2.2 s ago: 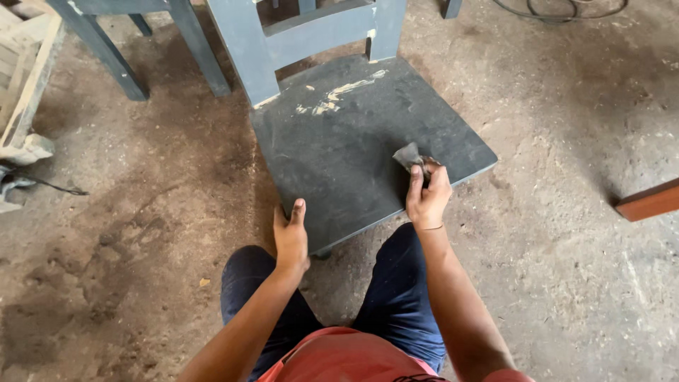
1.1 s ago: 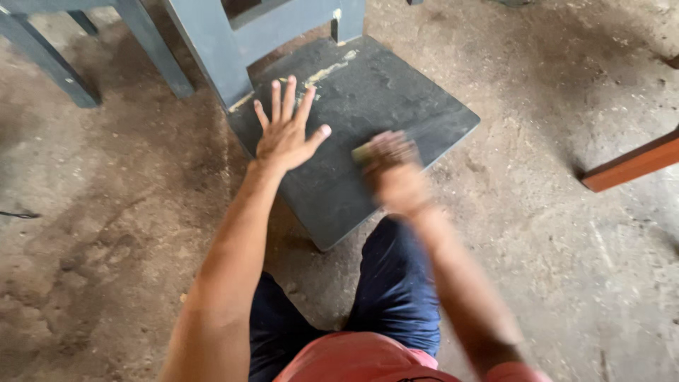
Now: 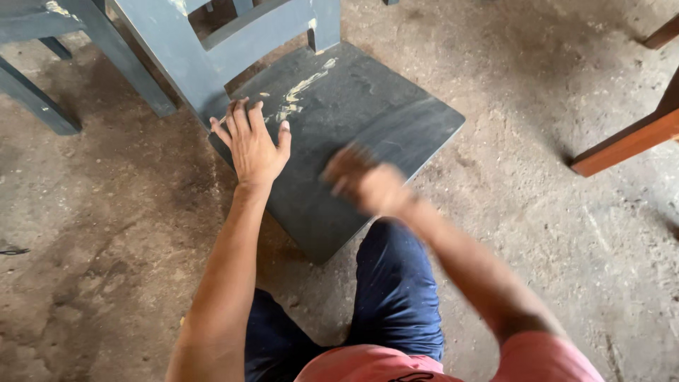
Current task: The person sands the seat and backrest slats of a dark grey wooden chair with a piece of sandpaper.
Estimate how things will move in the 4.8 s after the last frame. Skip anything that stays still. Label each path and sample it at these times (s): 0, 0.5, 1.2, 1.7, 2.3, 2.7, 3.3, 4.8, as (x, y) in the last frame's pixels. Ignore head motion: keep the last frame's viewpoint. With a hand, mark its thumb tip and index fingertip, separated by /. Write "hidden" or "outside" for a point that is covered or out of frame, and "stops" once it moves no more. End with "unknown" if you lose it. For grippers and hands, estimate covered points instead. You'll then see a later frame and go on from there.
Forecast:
piece of sandpaper: (343, 168) (390, 109) (405, 106) (407, 105) (408, 107) (408, 106) (407, 105) (354, 141)
left hand: (284, 127)/(259, 104) (284, 126)/(255, 105) (267, 133)/(251, 123) (268, 133)/(255, 127) (264, 132)/(252, 128) (263, 133)/(252, 129) (261, 128)/(248, 126) (284, 129)/(258, 116)
right hand: (353, 185)/(344, 178) (388, 136)/(390, 134) (396, 114)/(395, 102) (398, 114)/(397, 102) (399, 114)/(399, 103) (398, 114)/(399, 102) (391, 122)/(392, 108) (352, 162)/(349, 141)

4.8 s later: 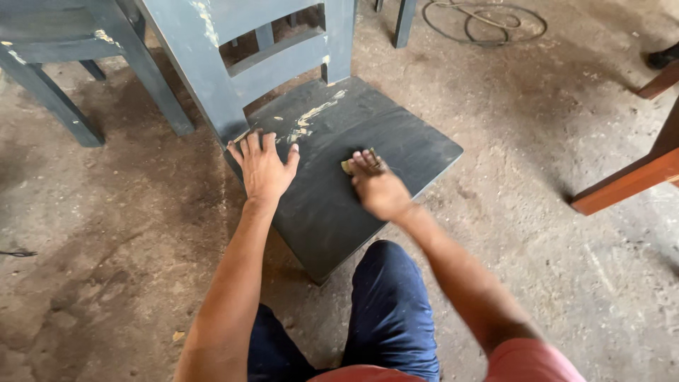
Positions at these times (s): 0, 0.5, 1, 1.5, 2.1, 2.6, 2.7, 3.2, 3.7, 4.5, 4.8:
dark grey wooden chair: (327, 157) (331, 149) (327, 157) (330, 153) (323, 155) (327, 149) (323, 152) (337, 150) (338, 155) (355, 152) (351, 162)
piece of sandpaper: (359, 163) (405, 161) (412, 166) (386, 171) (359, 182) (410, 175) (437, 150) (347, 185) (382, 181) (387, 218) (421, 198)
left hand: (295, 148)/(272, 135) (297, 148)/(276, 134) (292, 151)/(272, 133) (292, 150)/(275, 134) (288, 150)/(271, 134) (289, 145)/(273, 129) (287, 150)/(272, 133) (247, 152)/(219, 149) (265, 177)/(260, 175) (235, 50)/(221, 48) (247, 90)/(235, 97)
right hand: (356, 182)/(354, 163) (407, 171)/(401, 155) (412, 172)/(406, 162) (389, 177)/(385, 163) (377, 183)/(370, 173) (421, 191)/(414, 185) (437, 168)/(429, 161) (336, 197)/(330, 183) (379, 192)/(373, 183) (388, 228)/(385, 217) (412, 209)/(409, 196)

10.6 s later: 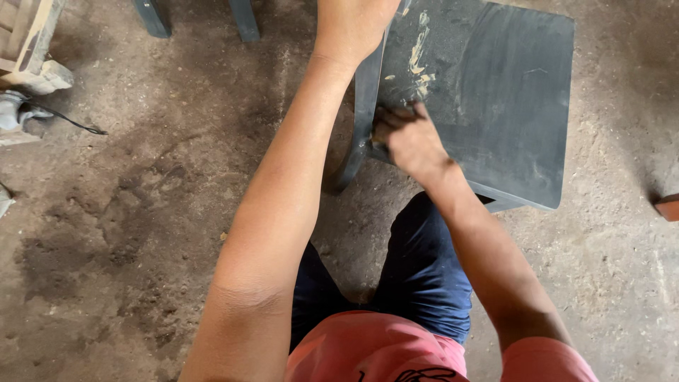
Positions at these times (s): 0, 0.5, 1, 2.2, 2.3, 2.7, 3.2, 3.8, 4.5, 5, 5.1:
dark grey wooden chair: hidden (452, 87) (451, 85) (459, 82) (467, 83) (466, 85) (458, 81) (462, 81) (453, 83) stops
piece of sandpaper: (390, 125) (424, 117) (396, 106) (402, 77) (401, 67) (397, 74) (397, 85) (400, 89) (400, 66) (398, 89) (407, 83)
right hand: (397, 137)/(377, 131) (416, 128)/(403, 115) (394, 115)/(393, 96) (390, 95)/(386, 77) (392, 86)/(389, 67) (392, 90)/(384, 72) (398, 107)/(384, 90) (386, 103)/(385, 81) (396, 81)/(388, 72) (393, 95)/(387, 86) (413, 81)/(398, 79)

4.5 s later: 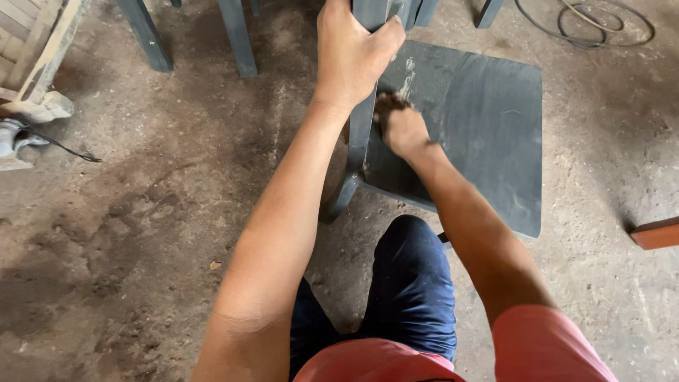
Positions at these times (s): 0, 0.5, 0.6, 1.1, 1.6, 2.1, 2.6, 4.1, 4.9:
dark grey wooden chair: (439, 125) (441, 119) (439, 122) (435, 120) (450, 105) (445, 102) (444, 105) (441, 125) (444, 122)
piece of sandpaper: (390, 105) (389, 126) (397, 121) (401, 86) (388, 79) (390, 108) (391, 123) (388, 120) (396, 138)
left hand: (392, 22)/(384, 18) (395, 22)/(384, 16) (398, 22)/(385, 12) (397, 23)/outside (397, 24)/outside (398, 23)/outside (393, 17)/outside stops
right hand: (387, 118)/(379, 110) (385, 131)/(378, 123) (402, 119)/(389, 117) (387, 103)/(384, 98) (377, 101)/(377, 100) (390, 123)/(376, 112) (387, 140)/(376, 130) (382, 139)/(378, 110) (386, 151)/(378, 135)

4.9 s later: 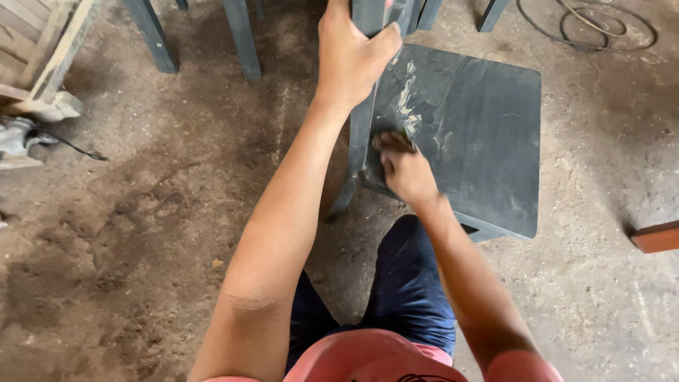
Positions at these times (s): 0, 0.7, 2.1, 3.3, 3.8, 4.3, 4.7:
dark grey wooden chair: (438, 127) (441, 137) (452, 131) (462, 130) (457, 132) stops
piece of sandpaper: (394, 142) (386, 151) (406, 130) (402, 124) (395, 150) (407, 103) (411, 112)
left hand: (391, 23)/(375, 2) (391, 24)/(373, 33) (388, 29)/(379, 2) (386, 25)/outside (383, 29)/outside (386, 28)/outside (390, 22)/outside
right hand: (384, 155)/(377, 139) (376, 170)/(377, 155) (398, 146)/(398, 119) (404, 144)/(400, 125) (384, 163)/(397, 136) (396, 126)/(394, 117) (394, 129)/(390, 112)

